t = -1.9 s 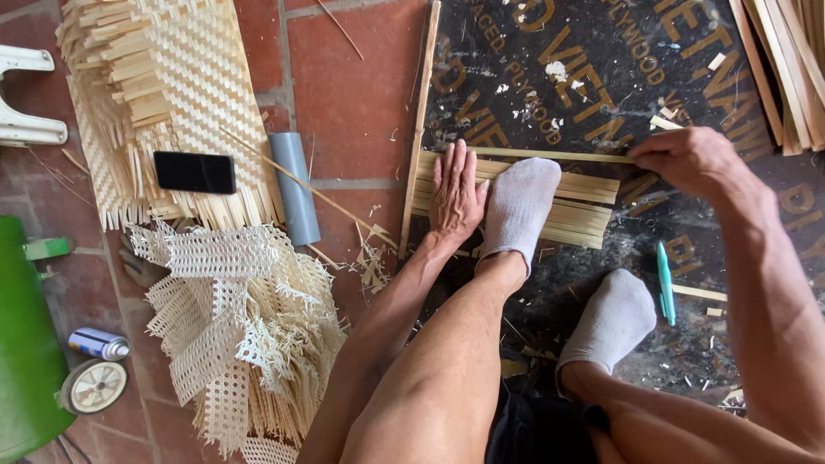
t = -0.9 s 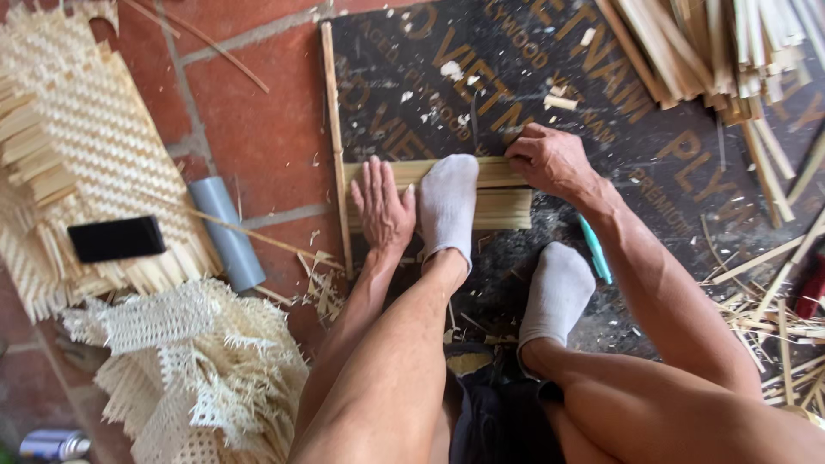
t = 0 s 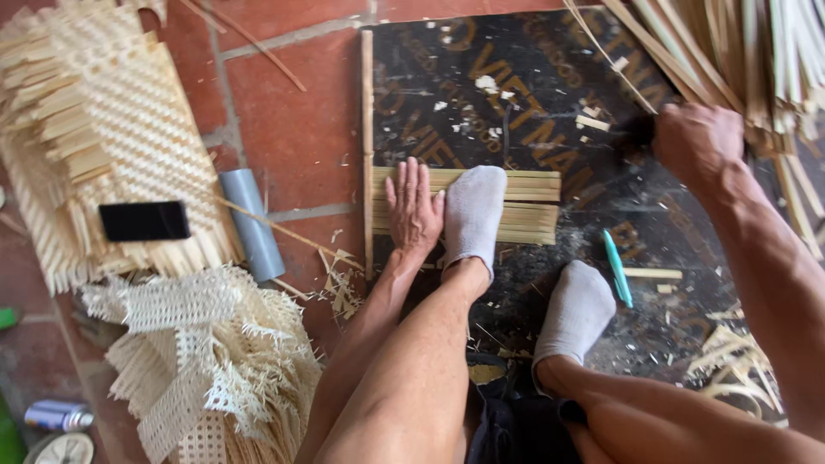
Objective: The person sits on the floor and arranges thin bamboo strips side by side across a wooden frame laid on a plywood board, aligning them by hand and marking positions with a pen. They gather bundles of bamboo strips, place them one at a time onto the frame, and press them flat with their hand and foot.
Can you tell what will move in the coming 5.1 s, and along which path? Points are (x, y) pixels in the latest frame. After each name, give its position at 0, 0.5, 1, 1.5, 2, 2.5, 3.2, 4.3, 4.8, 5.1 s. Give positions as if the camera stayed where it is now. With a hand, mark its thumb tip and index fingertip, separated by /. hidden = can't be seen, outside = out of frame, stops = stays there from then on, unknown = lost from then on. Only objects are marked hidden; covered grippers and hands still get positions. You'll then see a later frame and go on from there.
thin bamboo strip: (608, 55) (491, 150) (468, 162) (467, 165) (463, 164) (458, 166) hidden hidden hidden hidden
thin bamboo strip: hidden hidden hidden hidden hidden hidden hidden (489, 132) (460, 155) (461, 157)
right hand: (671, 133)/(677, 134) (576, 149)/(566, 142) (541, 156)/(538, 151) (545, 164)/(553, 161) (536, 163)/(541, 161) (535, 164)/(538, 161) (501, 221)/(522, 179) (575, 131)/(569, 122) (535, 156)/(529, 147) (535, 158)/(536, 154)

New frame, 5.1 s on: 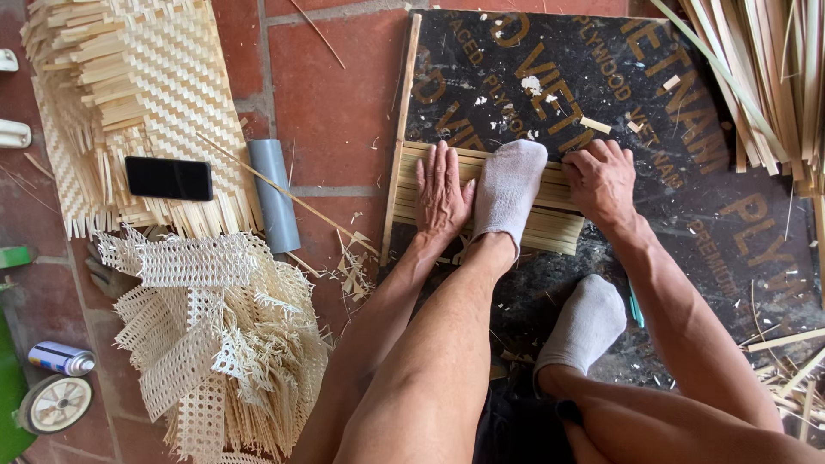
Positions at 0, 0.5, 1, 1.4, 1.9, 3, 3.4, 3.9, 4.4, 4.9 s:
thin bamboo strip: (490, 155) (513, 114) (508, 51) (553, 94) (560, 86) (483, 145) (484, 156) (483, 157) hidden hidden
left hand: (473, 181)/(449, 147) (472, 184)/(447, 150) (436, 154)/(433, 138) (407, 143)/(402, 143) (403, 118)/(398, 111) (468, 176)/(448, 143) (463, 175)/(439, 145) (458, 179)/(441, 149) (465, 177)/(458, 149) (467, 179)/(460, 150)
right hand: (565, 165)/(567, 162) (561, 154)/(570, 156) (574, 112)/(576, 105) (598, 167)/(601, 159) (598, 163)/(598, 159) (548, 143)/(540, 141) (563, 168)/(566, 166) (720, 122)/(750, 114) (750, 121)/(745, 128) (767, 115)/(762, 131)

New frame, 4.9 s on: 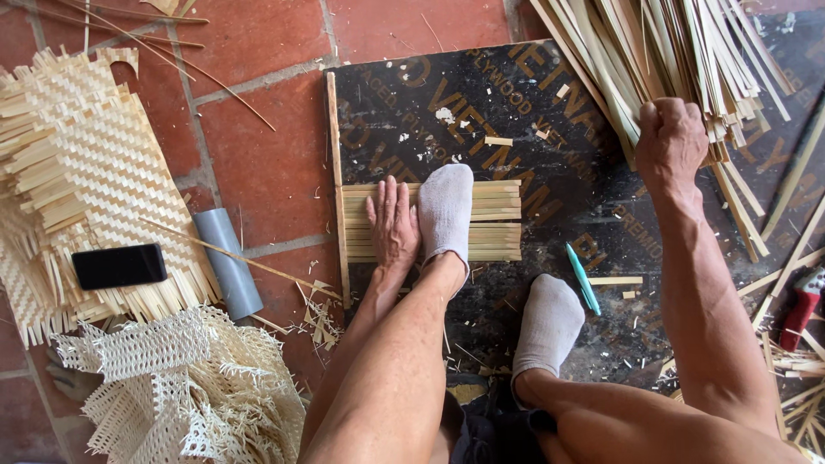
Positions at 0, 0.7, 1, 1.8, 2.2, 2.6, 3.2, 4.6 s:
thin bamboo strip: (625, 64) (453, 171) (424, 176) (427, 175) (423, 177) (423, 180) hidden hidden
thin bamboo strip: hidden hidden hidden hidden hidden hidden (729, 186) (436, 167)
right hand: (651, 105)/(652, 119) (521, 158)/(523, 155) (479, 171)/(476, 167) (477, 170)/(474, 166) (489, 173)/(487, 168) (491, 180)/(487, 175) (705, 203)/(713, 199) (507, 153)/(502, 153)

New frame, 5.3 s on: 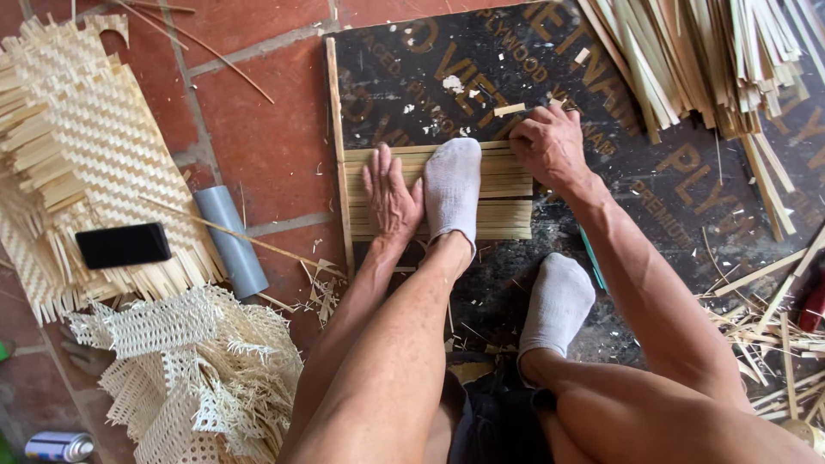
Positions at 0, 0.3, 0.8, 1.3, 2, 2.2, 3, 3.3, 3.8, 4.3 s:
greenish bamboo measuring strip: hidden hidden outside outside (493, 175) (499, 166) stops
left hand: (420, 181)/(395, 154) (417, 181)/(391, 152) (403, 179)/(380, 149) (402, 166)/(382, 135) (483, 168)/(488, 127) (488, 176)/(494, 130) (491, 199)/(498, 130) (489, 200)/(497, 130) stops
right hand: (516, 144)/(517, 142) (544, 135)/(541, 133) (796, 251)/(784, 270) (795, 256)/(794, 246) (497, 270)/(495, 265) (490, 282)/(503, 259) (495, 286)/(501, 254) stops

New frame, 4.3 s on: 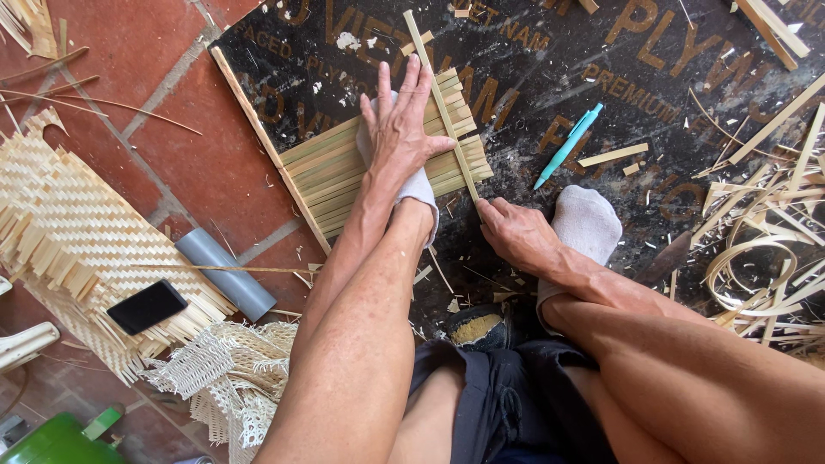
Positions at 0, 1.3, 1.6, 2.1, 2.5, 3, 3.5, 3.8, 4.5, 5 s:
greenish bamboo measuring strip: (442, 107) (454, 116) (454, 116) (457, 115) (457, 115) (457, 116) (454, 114) (452, 114) (443, 123) (446, 207)
turquoise pen: (569, 146) (547, 89) (484, 78) (502, 169) (499, 150) (470, 90) (585, 190) (629, 163) (645, 165) (659, 156)
left hand: (453, 151)/(426, 68) (467, 160)/(434, 66) (467, 157)/(434, 65) (472, 160)/(436, 66) (473, 161)/(434, 66) (469, 148)/(436, 59) (471, 160)/(435, 65) (464, 153)/(465, 114) (477, 156)/(467, 155) (506, 209)/(526, 183)
right hand: (484, 229)/(479, 204) (544, 90)/(538, 81) (478, 81)/(475, 67) (499, 179)/(492, 155) (493, 143)/(495, 152) (470, 91)/(466, 83) (577, 190)/(578, 188) (651, 141)/(627, 161) (653, 139)/(638, 154) (661, 149)/(644, 145)

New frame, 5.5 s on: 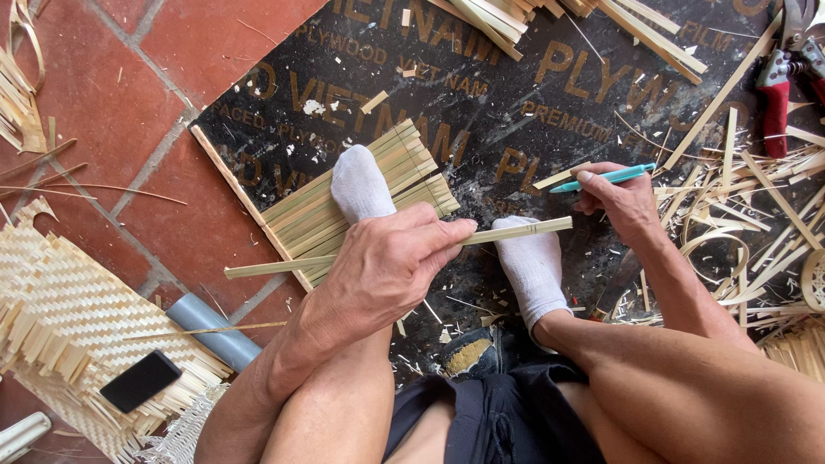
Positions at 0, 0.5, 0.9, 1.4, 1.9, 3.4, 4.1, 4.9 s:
greenish bamboo measuring strip: (400, 247) (390, 233) (382, 233) (384, 198) outside hidden hidden hidden
turquoise pen: (603, 178) (604, 172) (621, 148) (613, 161) stops
left hand: (459, 248)/(472, 224) (453, 227)/(458, 210) (418, 252)/(436, 252) (444, 204)/(455, 206) (403, 237)/(408, 220) (398, 173)/(385, 155) (407, 188)/(388, 169) (386, 265)/(363, 253)
right hand: (583, 176)/(577, 173) (580, 168)/(581, 187) (602, 174)/(635, 169) (509, 215)/(508, 218) (768, 26)/(761, 36) (409, 159)/(389, 142) (410, 161)/(389, 140) (434, 207)/(378, 172)

